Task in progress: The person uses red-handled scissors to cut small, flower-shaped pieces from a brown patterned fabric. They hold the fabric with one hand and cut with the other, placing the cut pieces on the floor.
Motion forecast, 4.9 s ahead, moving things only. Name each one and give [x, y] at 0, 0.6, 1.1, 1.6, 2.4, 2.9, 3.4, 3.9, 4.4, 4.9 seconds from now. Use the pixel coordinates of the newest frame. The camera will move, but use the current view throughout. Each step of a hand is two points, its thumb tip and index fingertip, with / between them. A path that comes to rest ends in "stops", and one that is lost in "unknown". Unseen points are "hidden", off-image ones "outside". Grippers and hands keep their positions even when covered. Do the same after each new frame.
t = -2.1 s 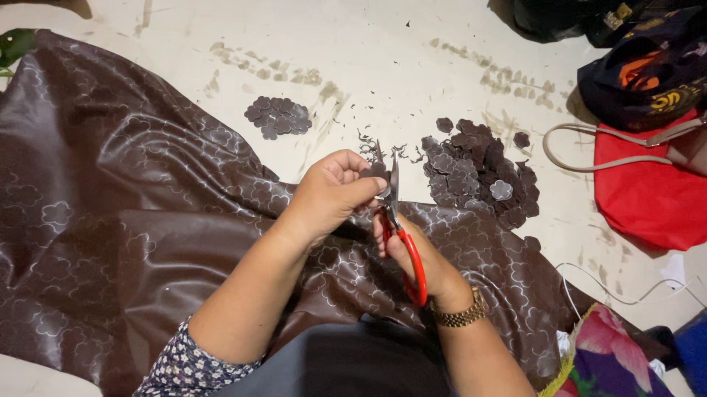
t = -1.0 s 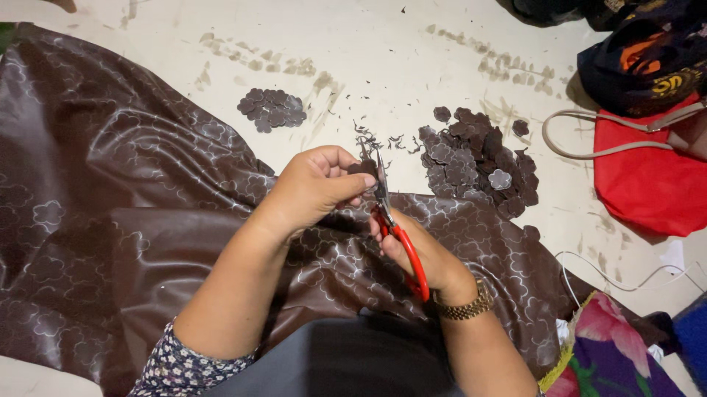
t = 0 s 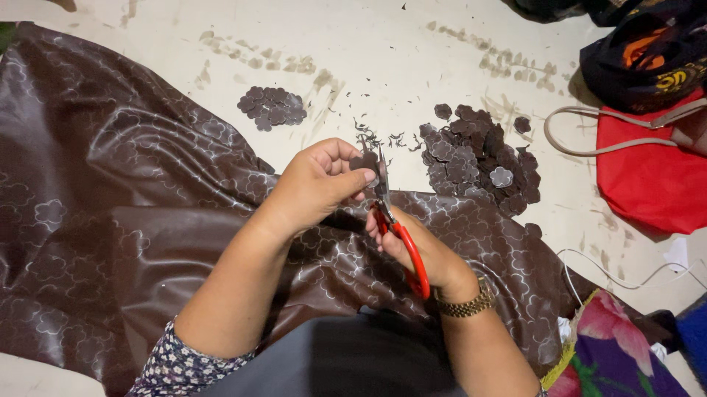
red-handled scissors: [389, 222] [392, 220] [393, 222] [392, 221] [392, 219] [392, 216] [378, 222] [375, 221] [406, 249] [406, 249]
brown flower-shaped fabric piece: [366, 167] [372, 166] [373, 168] [372, 168] [373, 164] [369, 157] [329, 175] [346, 179] [408, 207] [372, 222]
left hand: [368, 174]/[367, 168] [370, 173]/[369, 163] [371, 176]/[369, 166] [371, 174]/[367, 164] [373, 171]/[369, 160] [367, 162]/[365, 154] [329, 174]/[331, 173] [346, 178]/[344, 178] [399, 223]/[390, 201] [364, 241]/[350, 222]
right hand: [382, 238]/[369, 230] [391, 231]/[371, 233] [395, 240]/[369, 234] [388, 239]/[373, 233] [386, 231]/[371, 229] [381, 228]/[368, 225] [379, 234]/[388, 229] [378, 233]/[399, 232] [466, 233]/[485, 177] [514, 248]/[511, 199]

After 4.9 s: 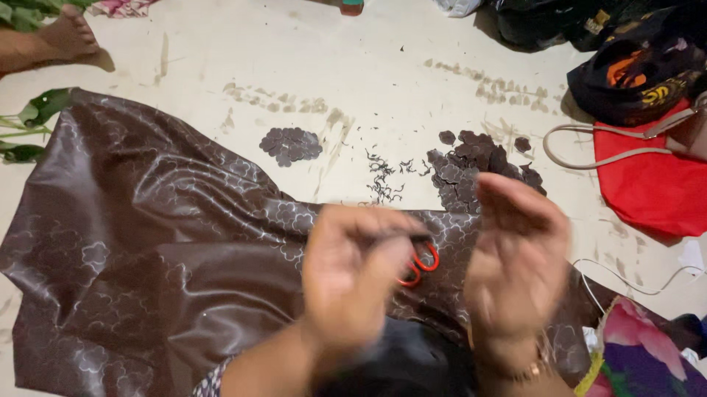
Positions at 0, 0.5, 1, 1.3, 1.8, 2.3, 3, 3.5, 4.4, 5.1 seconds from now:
red-handled scissors: [414, 258] [391, 247] [408, 219] [423, 155] [426, 207] [425, 211] stops
brown flower-shaped fabric piece: [400, 236] [381, 180] [365, 161] [376, 105] [394, 144] [396, 149] [393, 156] [389, 159] [393, 164] [399, 170]
left hand: [395, 254]/[380, 237] [381, 188]/[375, 181] [366, 166]/[359, 159] [375, 112]/[369, 106] [396, 149]/[388, 143] [397, 157]/[389, 152] [397, 162]/[387, 156] [393, 162]/[383, 158] [396, 166]/[394, 166] [398, 168]/[397, 164]
right hand: [532, 251]/[523, 207] [398, 274]/[406, 255] [390, 220]/[402, 223] [456, 159]/[394, 172] [442, 236]/[398, 210] [433, 238]/[396, 214] [439, 242]/[397, 222] [434, 239]/[402, 230] [435, 240]/[398, 228] [433, 235]/[399, 234]

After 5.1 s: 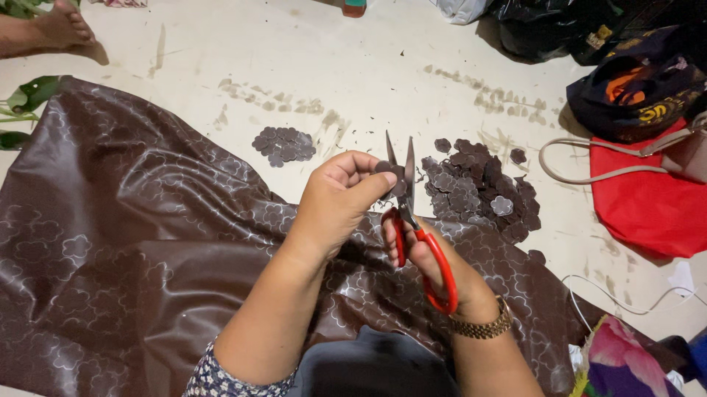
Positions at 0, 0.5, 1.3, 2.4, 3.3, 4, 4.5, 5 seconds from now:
brown flower-shaped fabric piece: [390, 178] [390, 178] [399, 178] [390, 179] [376, 172] [373, 170] [370, 172] [372, 178]
left hand: [389, 176]/[388, 171] [388, 176]/[387, 171] [396, 172]/[386, 184] [386, 170]/[378, 180] [372, 163]/[369, 168] [376, 166]/[380, 164] [375, 177]/[367, 153] [378, 184]/[363, 160]
right hand: [419, 247]/[386, 242] [417, 239]/[393, 244] [408, 227]/[388, 230] [406, 226]/[390, 242] [396, 222]/[389, 245] [397, 223]/[390, 235] [392, 239]/[386, 240] [397, 245]/[389, 244]

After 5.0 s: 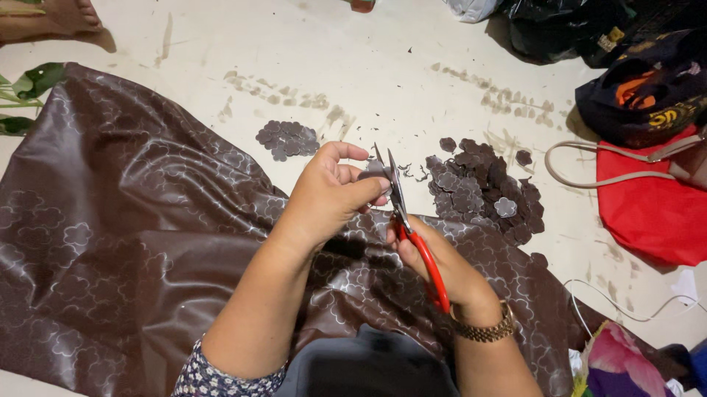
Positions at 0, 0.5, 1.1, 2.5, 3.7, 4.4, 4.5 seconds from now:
red-handled scissors: [408, 229] [406, 230] [406, 232] [439, 202] [501, 210] [473, 218] [473, 219]
brown flower-shaped fabric piece: [374, 175] [373, 176] [370, 179] [378, 181] [386, 190] [292, 142] hidden
left hand: [380, 181]/[367, 157] [379, 180]/[363, 156] [376, 181]/[360, 159] [376, 186]/[367, 167] [376, 192]/[393, 185] [308, 141]/[288, 137] [321, 169]/[289, 150]
right hand: [398, 243]/[390, 242] [399, 243]/[395, 248] [402, 247]/[398, 251] [415, 215]/[410, 216] [472, 208]/[475, 210] [449, 209]/[452, 216] [450, 209]/[452, 215]

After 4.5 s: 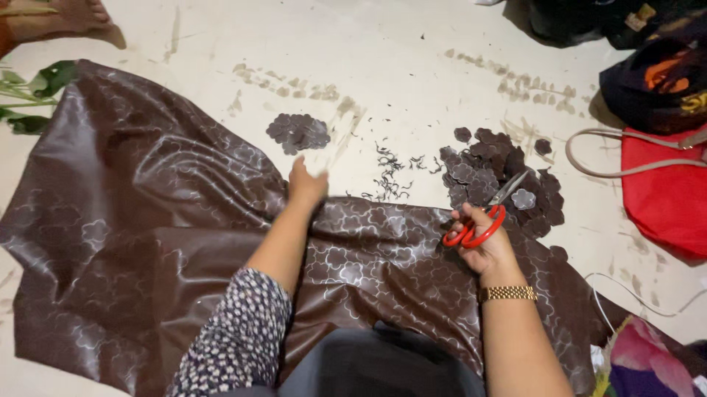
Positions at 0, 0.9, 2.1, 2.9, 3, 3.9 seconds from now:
red-handled scissors: [489, 212] [520, 217] [499, 226] [504, 214] [505, 212] [490, 209]
brown flower-shaped fabric piece: hidden hidden [452, 175] [382, 240] [382, 239] [376, 226]
left hand: [333, 162]/[300, 144] [375, 204]/[357, 189] [464, 206]/[463, 174] [372, 246]/[379, 235] [374, 246]/[377, 228] [378, 247]/[379, 239]
right hand: [465, 201]/[467, 208] [503, 199]/[503, 206] [479, 210]/[475, 215] [480, 194]/[480, 202] [480, 194]/[478, 202] [463, 195]/[462, 203]

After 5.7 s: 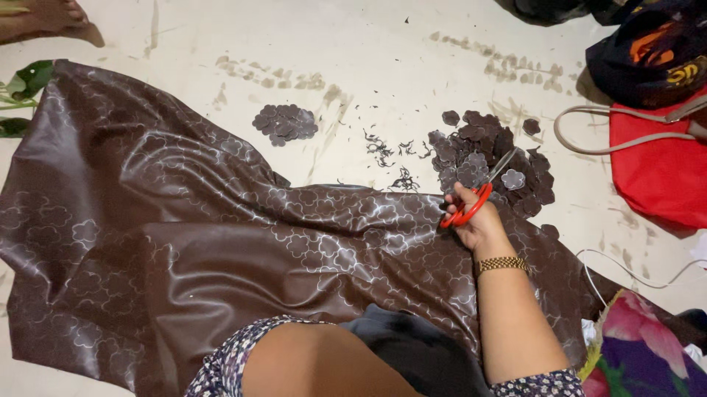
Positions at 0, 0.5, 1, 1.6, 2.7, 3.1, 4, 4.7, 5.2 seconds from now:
red-handled scissors: [479, 192] [477, 197] [478, 192] [477, 179] [516, 145] [536, 148] [511, 157] [430, 198] [428, 196]
brown flower-shaped fabric piece: hidden hidden [376, 217] [395, 189] [419, 151] [423, 149] [432, 153] [401, 133] [411, 140]
right hand: [454, 178]/[454, 184] [448, 184]/[447, 182] [454, 179]/[453, 186] [447, 179]/[452, 186] [470, 146]/[483, 146] [493, 146]/[500, 151] [454, 166]/[464, 165] [397, 212]/[402, 206] [417, 201]/[403, 209]

